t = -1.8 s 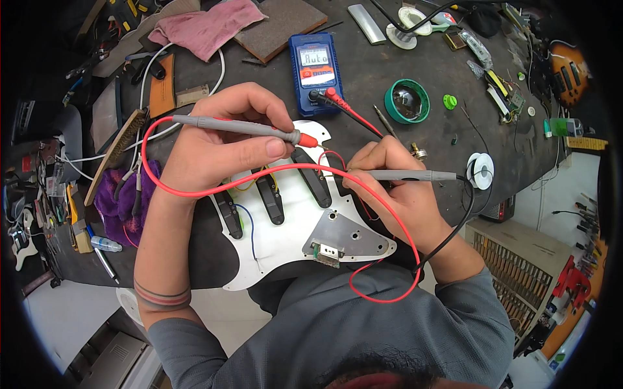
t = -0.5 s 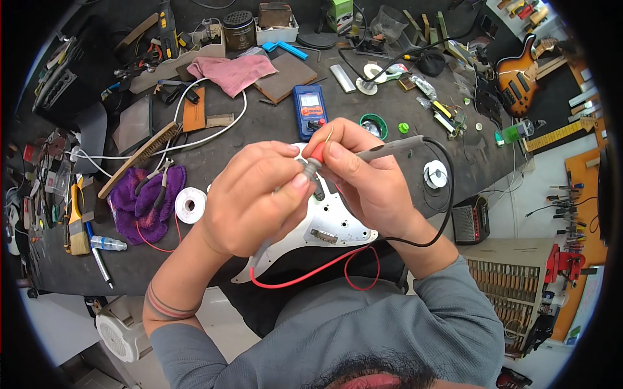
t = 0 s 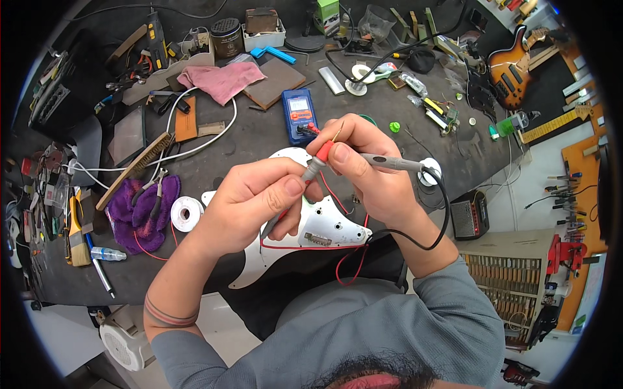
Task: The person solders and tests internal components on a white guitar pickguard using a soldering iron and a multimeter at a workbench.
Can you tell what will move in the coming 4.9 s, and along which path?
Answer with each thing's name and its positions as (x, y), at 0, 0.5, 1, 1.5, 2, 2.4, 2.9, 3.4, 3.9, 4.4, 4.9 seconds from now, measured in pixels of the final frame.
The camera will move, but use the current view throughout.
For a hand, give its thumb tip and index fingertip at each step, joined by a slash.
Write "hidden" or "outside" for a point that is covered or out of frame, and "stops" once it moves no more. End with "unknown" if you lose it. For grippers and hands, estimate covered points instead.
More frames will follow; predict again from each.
red-tipped grey multimeter probe: (295, 190) (298, 193) (298, 192) (296, 189) (298, 188) (300, 191) (283, 215) (268, 129) (271, 134) (272, 131) (275, 132)
black-tipped grey multimeter probe: (380, 160) (380, 160) (381, 161) (386, 157) (396, 160) (389, 158) (366, 148) (379, 160) (368, 172) (363, 171) (362, 169)
left hand: (297, 177)/(315, 197) (304, 184)/(310, 202) (304, 185)/(309, 200) (303, 184)/(307, 187) (304, 186)/(307, 190) (301, 181)/(312, 182) (283, 177)/(312, 164) (283, 143)/(280, 134) (287, 155)/(285, 138) stops
right hand: (331, 150)/(313, 147) (329, 154)/(314, 155) (336, 154)/(320, 153) (340, 142)/(323, 139) (349, 139)/(340, 137) (340, 138)/(334, 134) (317, 147)/(305, 142) (370, 151)/(349, 157) (347, 173)/(341, 168) (341, 174)/(338, 173) (340, 170)/(337, 172)

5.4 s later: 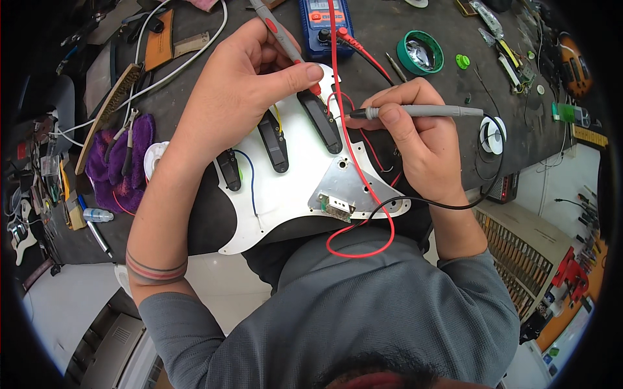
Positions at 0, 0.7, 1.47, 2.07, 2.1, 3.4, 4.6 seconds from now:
red-tipped grey multimeter probe: (285, 41) (280, 41) (280, 42) (279, 42) (279, 41) (276, 57) (276, 58)
black-tipped grey multimeter probe: (417, 112) (415, 112) (412, 113) (411, 112) (411, 111) (408, 132) (408, 132)
left hand: (321, 72)/(305, 55) (319, 69)/(304, 56) (318, 73)/(303, 55) (317, 72)/(304, 55) (317, 72)/(304, 55) (312, 87)/(295, 69) (313, 89)/(296, 69)
right hand: (384, 105)/(377, 107) (376, 107)/(370, 112) (370, 110)/(369, 113) (370, 110)/(369, 112) (371, 109)/(369, 111) (361, 135)/(365, 129) (360, 135)/(366, 130)

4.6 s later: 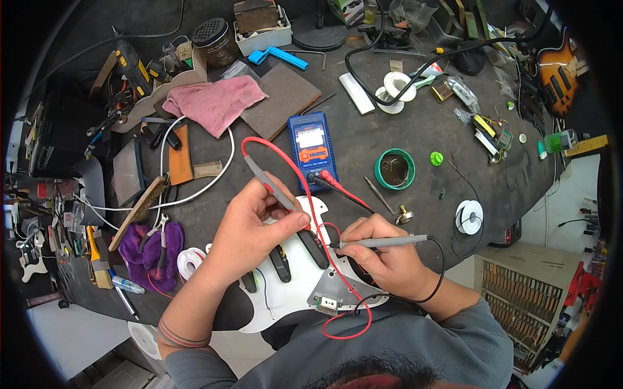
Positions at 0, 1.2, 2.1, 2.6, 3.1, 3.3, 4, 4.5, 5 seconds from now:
red-tipped grey multimeter probe: (275, 192) (276, 191) (276, 192) (276, 191) (276, 191) (276, 191) (265, 177) (259, 188) (264, 189)
black-tipped grey multimeter probe: (383, 242) (383, 241) (383, 241) (383, 241) (382, 241) (382, 240) (388, 237) (369, 269) (346, 259)
left hand: (306, 217)/(292, 199) (306, 217)/(292, 199) (306, 218)/(292, 200) (306, 217)/(292, 200) (307, 217)/(293, 199) (305, 217)/(292, 199) (297, 203)/(285, 182) (285, 219)/(275, 202) (285, 223)/(275, 204)
right hand: (344, 251)/(350, 243) (343, 250)/(349, 242) (343, 250)/(350, 242) (343, 251)/(350, 242) (343, 251)/(349, 243) (343, 251)/(349, 242) (350, 243)/(356, 238) (330, 272)/(339, 263) (308, 266)/(317, 258)

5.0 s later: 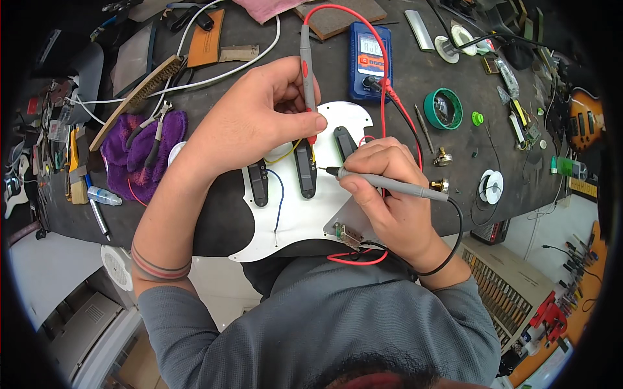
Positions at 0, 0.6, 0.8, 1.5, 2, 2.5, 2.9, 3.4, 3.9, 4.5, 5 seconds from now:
red-tipped grey multimeter probe: (309, 83) (308, 82) (308, 83) (308, 84) (307, 84) (302, 90) (302, 88) (303, 90) (303, 90) (304, 90) (302, 71)
black-tipped grey multimeter probe: (387, 183) (384, 181) (384, 183) (384, 183) (382, 186) (375, 194) (373, 192) (374, 192) (374, 193) (380, 190) (386, 188)
right hand: (340, 183)/(353, 175) (338, 184)/(352, 174) (338, 185)/(352, 176) (339, 186)/(350, 174) (336, 189)/(348, 176) (332, 197)/(341, 181) stops

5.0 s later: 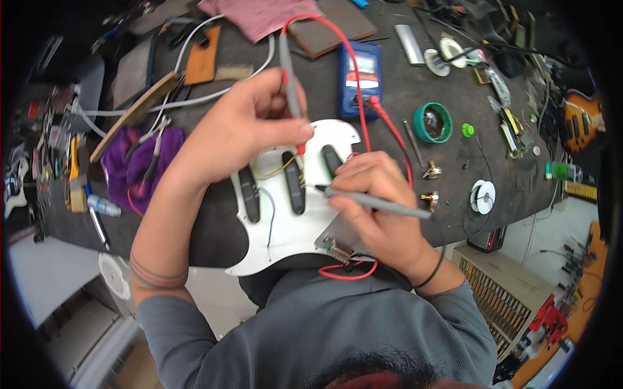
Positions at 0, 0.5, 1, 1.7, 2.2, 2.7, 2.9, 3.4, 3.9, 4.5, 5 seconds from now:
red-tipped grey multimeter probe: (291, 92) (244, 111) (252, 117) (250, 119) (255, 116) (253, 118) (252, 118) (251, 119) (253, 119) (253, 119) (239, 103)
black-tipped grey multimeter probe: (374, 202) (340, 217) (313, 199) (311, 198) (312, 197) (308, 198) (307, 198) (306, 199) (307, 201) (308, 201) (318, 208)
left hand: (314, 134)/(303, 113) (272, 141)/(266, 120) (274, 153)/(268, 133) (272, 157)/(269, 136) (272, 157)/(269, 137) (265, 160)/(263, 137) (266, 160)/(263, 137) (266, 160)/(263, 139) (266, 162)/(264, 138) (267, 162)/(264, 138) (267, 132)/(264, 113)
right hand: (330, 204)/(340, 190) (300, 214)/(312, 200) (282, 201)/(293, 190) (281, 202)/(291, 192) (278, 205)/(289, 194) (272, 209)/(283, 196) (272, 208)/(283, 195) (268, 209)/(282, 197) (268, 209)/(282, 199) (272, 209)/(284, 196) (284, 204)/(293, 193)

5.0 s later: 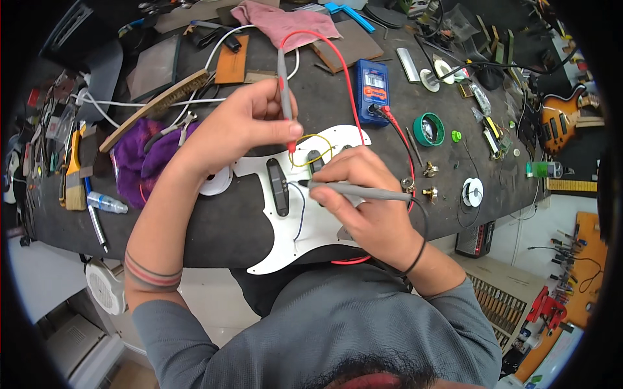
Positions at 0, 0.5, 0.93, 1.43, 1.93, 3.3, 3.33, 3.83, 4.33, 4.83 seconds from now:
red-tipped grey multimeter probe: (285, 99) (337, 104) (454, 209) (479, 138) (464, 106) (480, 140) stops
black-tipped grey multimeter probe: (356, 190) (449, 187) (466, 208) (482, 142) (472, 104) (492, 136) stops
left hand: (301, 130)/(295, 114) (335, 129)/(333, 111) (376, 237)/(380, 217) (256, 226)/(241, 206) (279, 227)/(259, 200) (254, 226)/(254, 216) (249, 224)/(248, 214) (226, 212)/(225, 202) outside/(432, 363) (276, 273)/(273, 266)
right hand: (315, 195)/(323, 184) (436, 174)/(416, 165) (475, 197)/(444, 199) (478, 148)/(471, 140) (463, 110)/(468, 100) (412, 212)/(414, 206) (411, 211)/(415, 204) (408, 189)/(411, 175) (418, 186)/(422, 177) (416, 195)/(419, 187)

